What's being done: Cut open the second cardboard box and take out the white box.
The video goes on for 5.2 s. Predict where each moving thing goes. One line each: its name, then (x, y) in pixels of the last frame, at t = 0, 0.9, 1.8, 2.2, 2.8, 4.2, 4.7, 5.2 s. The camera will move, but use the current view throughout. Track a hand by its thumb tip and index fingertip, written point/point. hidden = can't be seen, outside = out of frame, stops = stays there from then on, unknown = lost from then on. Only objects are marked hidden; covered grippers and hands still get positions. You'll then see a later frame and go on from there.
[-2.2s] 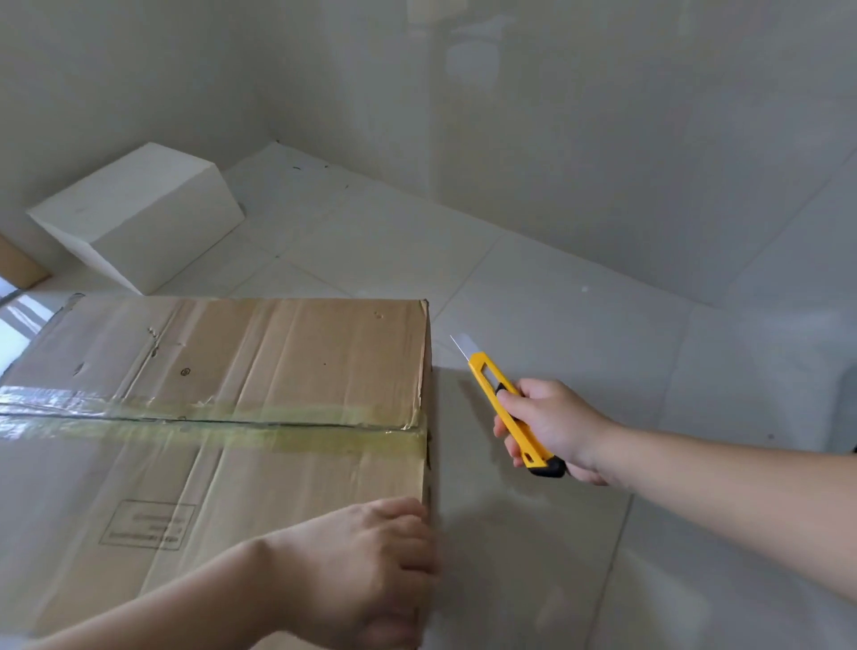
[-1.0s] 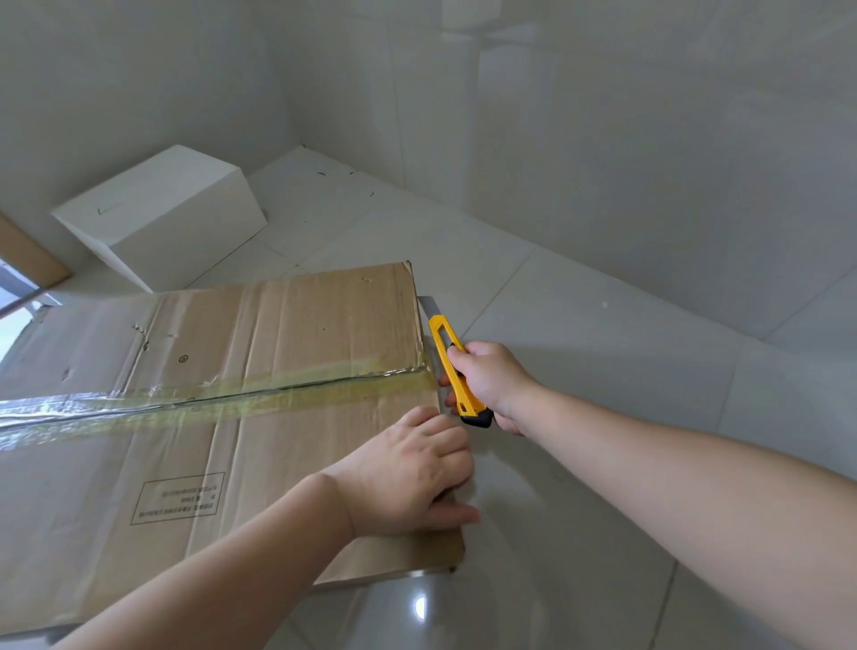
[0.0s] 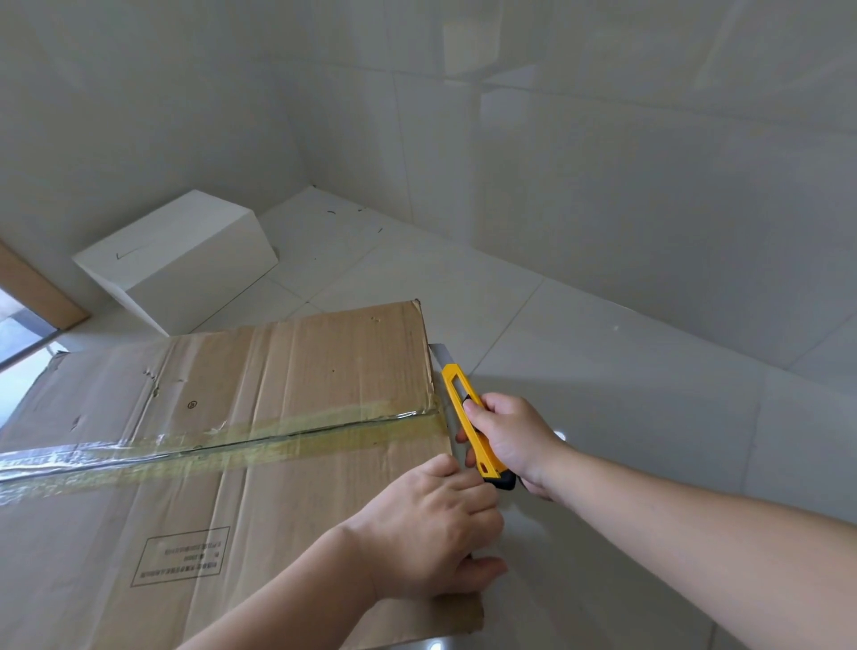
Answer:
yellow utility knife: (473, 423) (506, 451) (513, 456) (512, 445) (515, 457) (542, 459) (515, 451) (501, 419)
right hand: (466, 400)/(461, 421) (489, 431)/(496, 458) (493, 435)/(498, 460) (494, 428)/(497, 449) (498, 440)/(502, 464) (557, 485)/(527, 447) (508, 463)/(485, 416) (488, 425)/(471, 384)

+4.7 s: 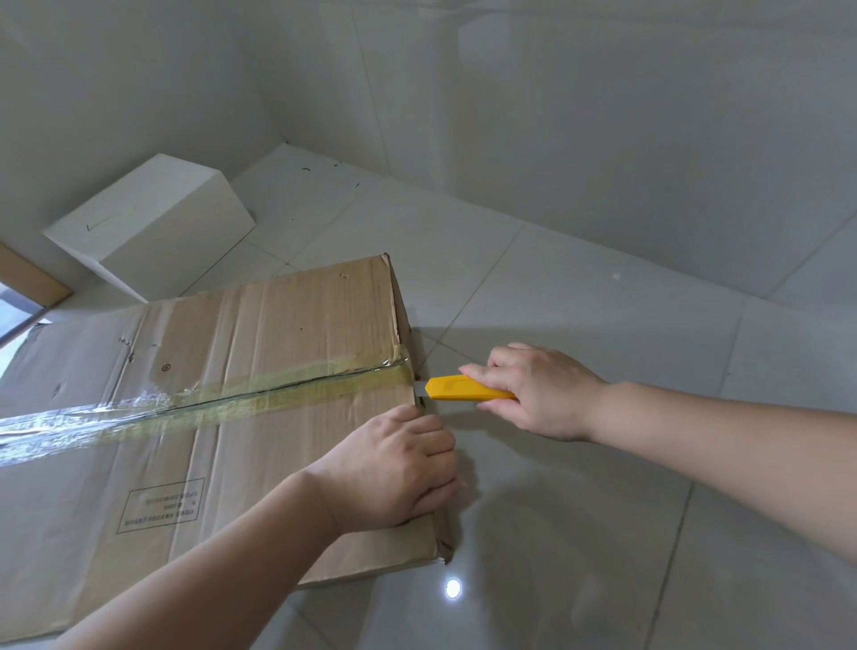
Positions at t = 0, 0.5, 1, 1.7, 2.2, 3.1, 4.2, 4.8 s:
yellow utility knife: (482, 389) (469, 359) (524, 429) (547, 479) (539, 421) (493, 405) (425, 390) (453, 362)
taped brown cardboard box: (197, 407) (197, 407) (197, 407) (197, 407) (187, 422) (214, 414) (263, 357) (320, 346)
left hand: (464, 471)/(432, 474) (464, 475)/(433, 476) (366, 402)/(387, 392) (373, 411)/(428, 400) (392, 469)/(405, 473) (360, 393)/(381, 383) (181, 305)/(130, 308) (213, 328)/(146, 336)
right hand: (475, 399)/(454, 358) (456, 365)/(440, 328) (502, 411)/(506, 438) (522, 449)/(513, 480) (516, 415)/(521, 425) (465, 446)/(513, 422) (410, 401)/(417, 401) (445, 380)/(456, 377)

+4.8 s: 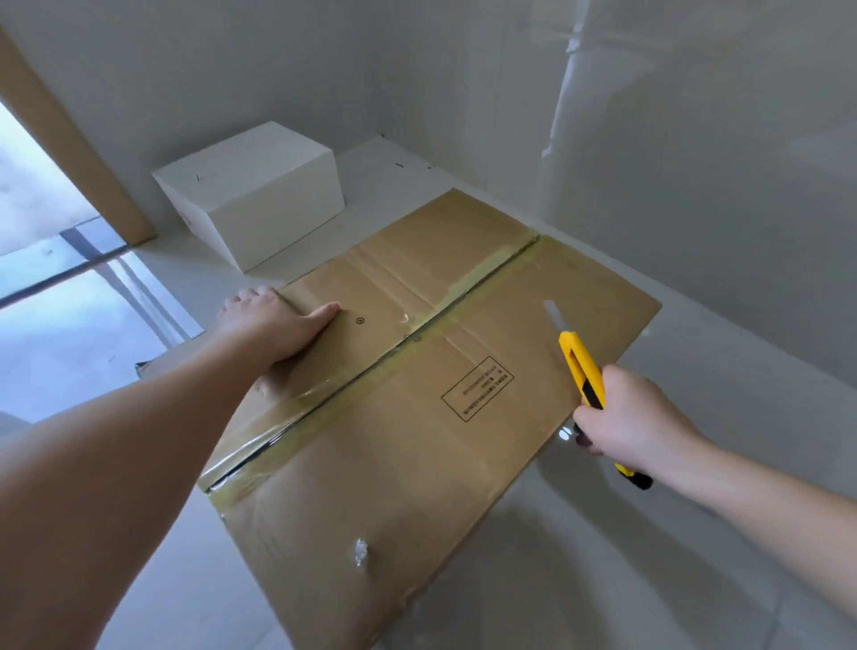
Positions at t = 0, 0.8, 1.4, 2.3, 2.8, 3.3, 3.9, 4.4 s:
yellow utility knife: (595, 395) (629, 341) outside (826, 527) (804, 561) (776, 606) (772, 611) (763, 622)
taped brown cardboard box: (408, 343) (473, 347) (568, 342) (588, 318) stops
left hand: (336, 305)/(260, 298) (430, 480)/(355, 383) (633, 576)/(592, 559) (676, 528)/(635, 534) (678, 523)/(636, 531) (676, 524)/(630, 530) (678, 531)/(641, 529) (684, 530)/(641, 530)
right hand: (582, 411)/(595, 411) (631, 354)/(641, 355) (815, 498)/(826, 524) (820, 473)/(786, 493) (786, 506)/(763, 526) (751, 546)/(745, 573) (746, 548)/(744, 578) (734, 559)/(734, 591)

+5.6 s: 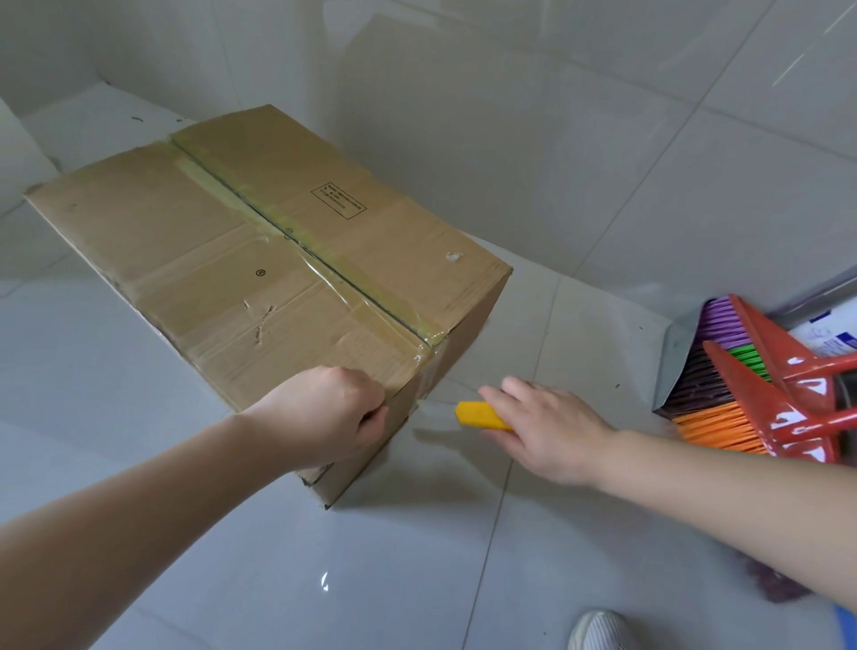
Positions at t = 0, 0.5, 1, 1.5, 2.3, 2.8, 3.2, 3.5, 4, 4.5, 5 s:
yellow utility knife: (495, 417) (484, 397) (484, 380) (507, 357) (487, 338) (377, 239) (306, 204) (263, 175) (200, 157) (204, 160) (211, 170)
right hand: (488, 432)/(492, 406) (466, 408)/(468, 380) (463, 386)/(471, 360) (486, 359)/(499, 342) (467, 343)/(479, 347) (372, 251)/(385, 249) (294, 206)/(302, 212) (255, 179)/(260, 184) (196, 159)/(205, 168) (210, 166)/(209, 169) (212, 171)/(212, 173)

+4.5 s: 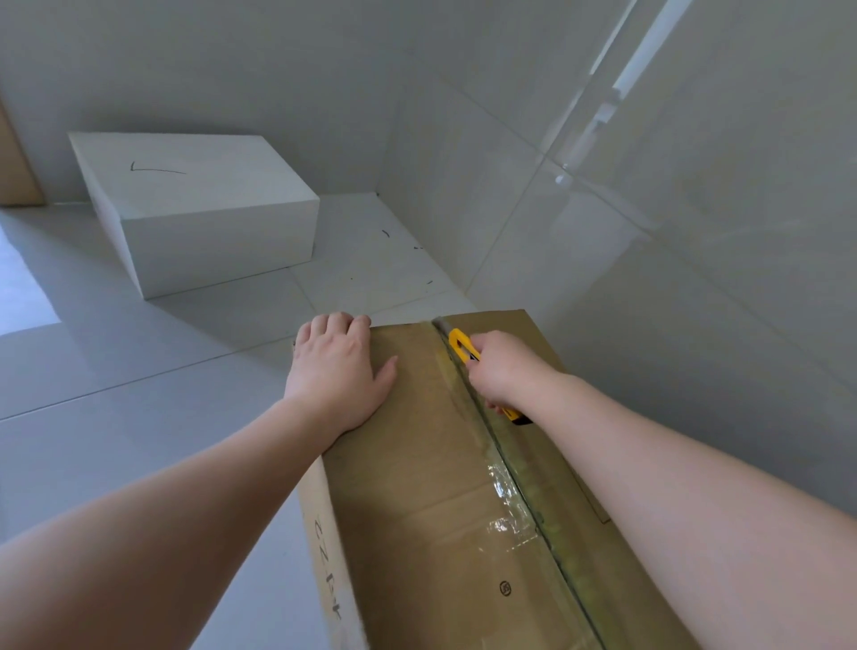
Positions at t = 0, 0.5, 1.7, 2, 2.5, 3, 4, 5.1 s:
yellow utility knife: (474, 359) (476, 373) (509, 432) (516, 446) (526, 461) (551, 501) outside outside
left hand: (396, 349)/(367, 314) (396, 348)/(369, 321) (390, 354)/(367, 329) (385, 356)/(364, 334) (384, 355)/(363, 333) (392, 369)/(373, 340) (483, 473)/(485, 426) (537, 557)/(550, 509)
right hand: (480, 372)/(470, 365) (480, 379)/(471, 372) (505, 430)/(505, 438) (510, 444)/(513, 454) (523, 460)/(530, 472) (549, 500)/(558, 512) outside outside

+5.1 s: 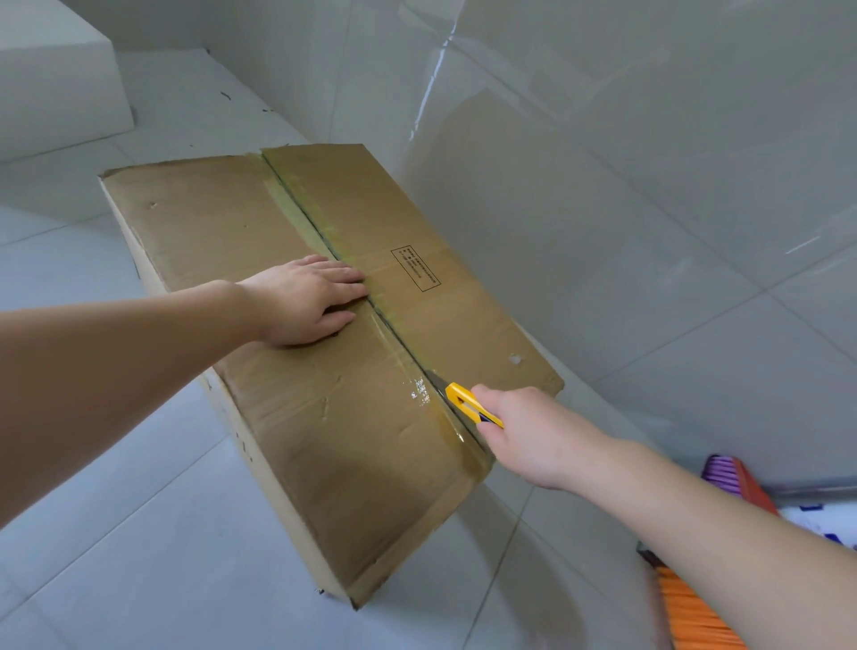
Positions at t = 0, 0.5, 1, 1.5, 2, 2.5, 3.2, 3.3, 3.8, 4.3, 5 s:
yellow utility knife: (482, 411) (531, 460) (575, 511) (617, 551) (654, 571) (682, 567) (718, 475) (732, 456) (683, 462) (589, 450) (621, 456)
left hand: (357, 309)/(373, 282) (367, 317)/(385, 292) (400, 349)/(419, 324) (443, 374)/(458, 352) (463, 381)/(470, 357) (465, 378)/(466, 362) (514, 343)/(505, 329) (529, 351)/(510, 334) (555, 359)/(532, 347) (469, 353)/(449, 357) (472, 357)/(460, 359)
right hand: (480, 416)/(480, 406) (511, 457)/(519, 453) (530, 487)/(538, 483) (554, 518)/(554, 504) (563, 530)/(576, 529) (578, 515)/(620, 545) (614, 456)/(604, 418) (631, 444)/(628, 399) (624, 461)/(623, 450) (554, 437)/(563, 455) (577, 391)/(588, 390)

